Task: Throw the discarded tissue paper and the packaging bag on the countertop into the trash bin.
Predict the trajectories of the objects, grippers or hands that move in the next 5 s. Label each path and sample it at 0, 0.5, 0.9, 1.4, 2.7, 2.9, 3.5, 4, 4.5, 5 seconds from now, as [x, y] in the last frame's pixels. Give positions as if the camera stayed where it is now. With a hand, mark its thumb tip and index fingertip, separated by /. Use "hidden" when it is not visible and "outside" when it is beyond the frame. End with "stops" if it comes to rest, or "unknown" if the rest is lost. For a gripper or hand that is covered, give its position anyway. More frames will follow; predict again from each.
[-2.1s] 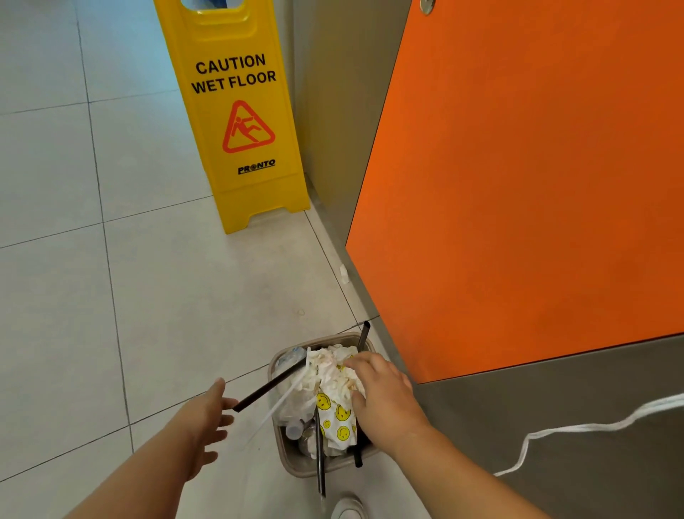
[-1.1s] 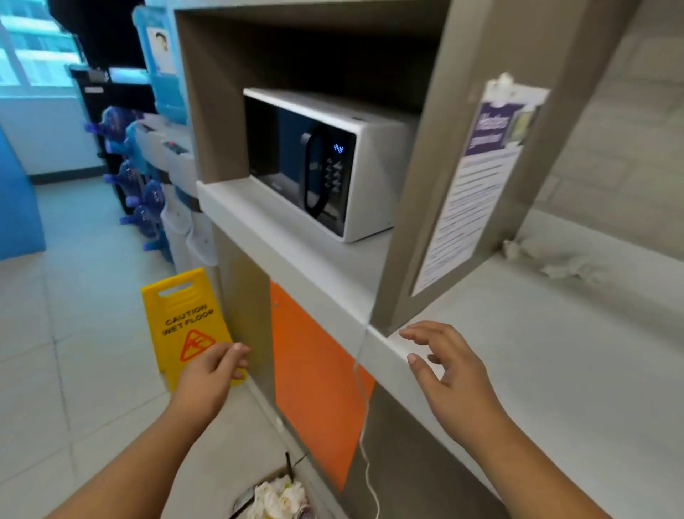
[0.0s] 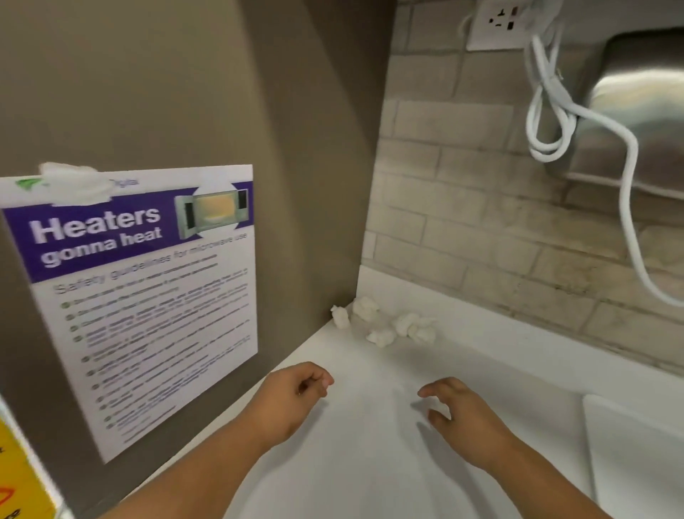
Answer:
crumpled white tissue: [423, 331] [423, 331] [416, 336] [392, 364] [341, 370] [341, 370] [344, 393] [281, 500] outside outside
bunch of crumpled white tissues: [392, 331] [392, 331] [392, 331] [392, 331] [392, 339] [387, 346] [390, 399] [312, 467] outside outside
left hand: [321, 382]/[333, 386] [349, 360]/[358, 362] [353, 367]/[361, 368] [380, 380]/[381, 344] [343, 370]/[342, 361] [343, 370]/[341, 360] [352, 403]/[341, 397] [295, 505]/[292, 487] outside outside
right hand: [428, 409]/[413, 394] [420, 347]/[416, 319] [412, 341]/[414, 304] [386, 362]/[385, 341] [387, 354]/[391, 342] [386, 359]/[388, 344] [386, 419]/[395, 405] [288, 504]/[283, 464] outside outside

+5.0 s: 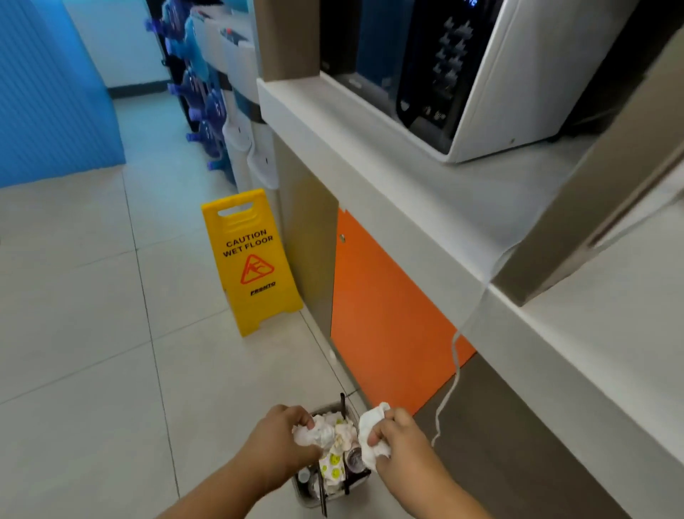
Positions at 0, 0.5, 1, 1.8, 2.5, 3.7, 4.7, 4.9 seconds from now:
crumpled white tissue: [314, 433] [319, 449] [321, 458] [314, 462] stops
bunch of crumpled white tissues: [373, 433] [340, 427] [333, 416] [340, 417] stops
left hand: [325, 448]/[317, 430] [327, 460]/[325, 446] [320, 501]/[325, 461] [316, 463]/[319, 435] [303, 360]/[306, 341] outside outside outside
right hand: [380, 451]/[371, 448] [349, 441]/[337, 428] [349, 442]/[331, 415] [353, 435]/[341, 416] [474, 377]/[455, 365] outside outside outside

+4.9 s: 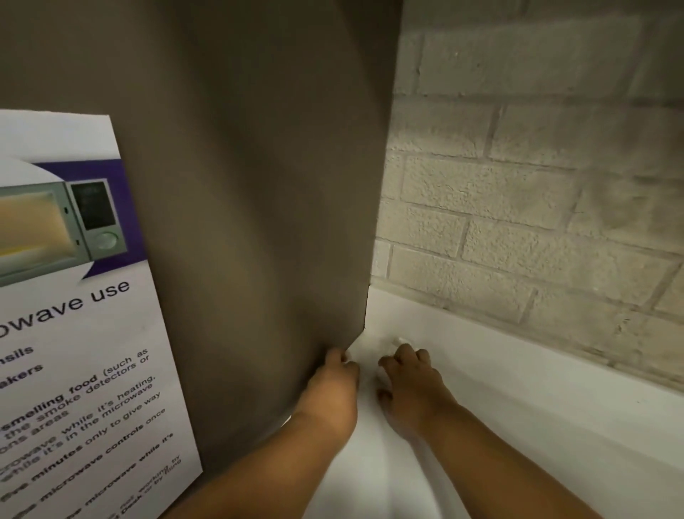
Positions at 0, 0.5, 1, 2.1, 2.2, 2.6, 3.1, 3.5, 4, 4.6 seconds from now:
crumpled tissue with white straw wrapper: [347, 358] [346, 406] outside hidden hidden hidden outside outside outside outside
crumpled white tissue: [392, 353] [406, 433] outside hidden hidden hidden outside outside outside outside
left hand: [340, 390]/[352, 379] [385, 459]/[365, 415] outside/[365, 515] unknown
right hand: [378, 384]/[379, 359] [410, 428]/[397, 422] outside unknown

